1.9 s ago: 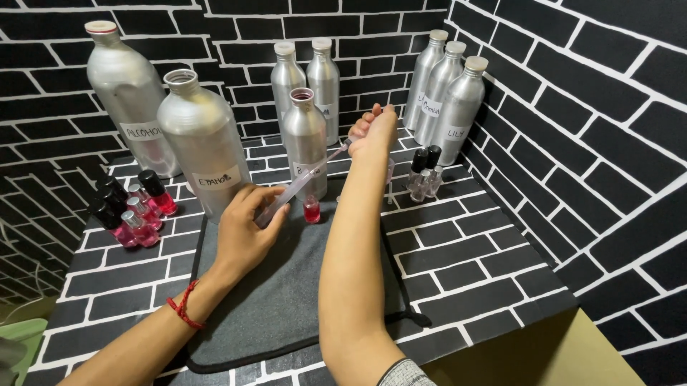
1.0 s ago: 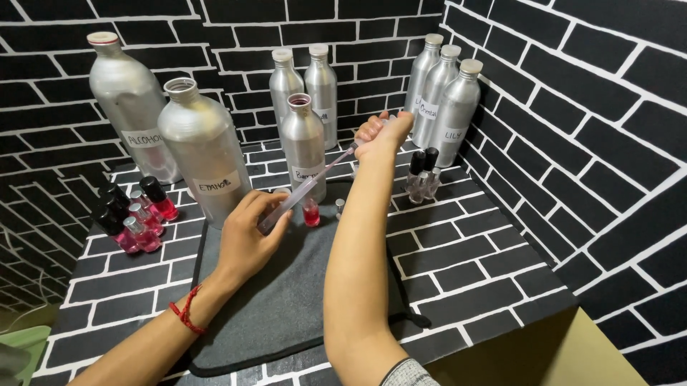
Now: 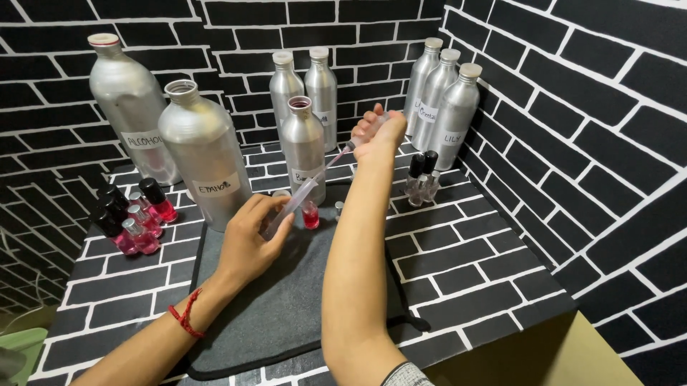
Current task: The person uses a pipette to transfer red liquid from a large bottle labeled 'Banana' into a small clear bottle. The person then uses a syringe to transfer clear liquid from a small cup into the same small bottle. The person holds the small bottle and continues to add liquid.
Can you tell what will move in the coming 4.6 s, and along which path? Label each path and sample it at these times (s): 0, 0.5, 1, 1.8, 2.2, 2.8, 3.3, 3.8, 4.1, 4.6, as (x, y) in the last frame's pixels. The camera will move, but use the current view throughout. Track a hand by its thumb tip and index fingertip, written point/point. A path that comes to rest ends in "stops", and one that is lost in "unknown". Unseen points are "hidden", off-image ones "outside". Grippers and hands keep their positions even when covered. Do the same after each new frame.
right hand: (392, 112)/(376, 105) (406, 109)/(383, 102) (392, 112)/(374, 104) (395, 110)/(382, 108) (390, 108)/(373, 101) (414, 118)/(393, 112) (405, 112)/(385, 104) (406, 112)/(390, 110) (403, 110)/(384, 101) (413, 113)/(393, 110)

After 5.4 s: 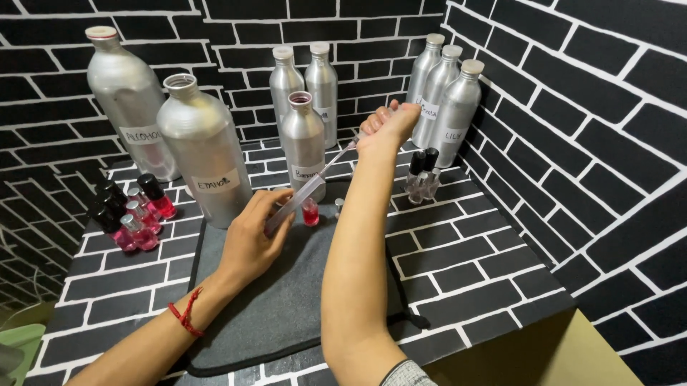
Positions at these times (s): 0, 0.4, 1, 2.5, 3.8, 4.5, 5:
right hand: (405, 105)/(393, 102) (399, 98)/(378, 90) (402, 108)/(389, 103) (377, 105)/(379, 95) (379, 105)/(386, 93) (381, 103)/(404, 107) (389, 108)/(382, 90)

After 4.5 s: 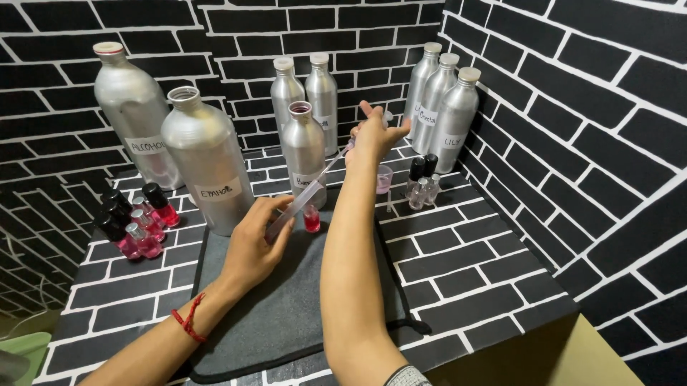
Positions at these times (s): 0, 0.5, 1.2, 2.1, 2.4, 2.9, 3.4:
right hand: (379, 110)/(402, 113) (388, 115)/(380, 97) (379, 113)/(376, 99) (383, 116)/(387, 99) (382, 104)/(408, 106) (385, 99)/(378, 96) (388, 107)/(386, 103)

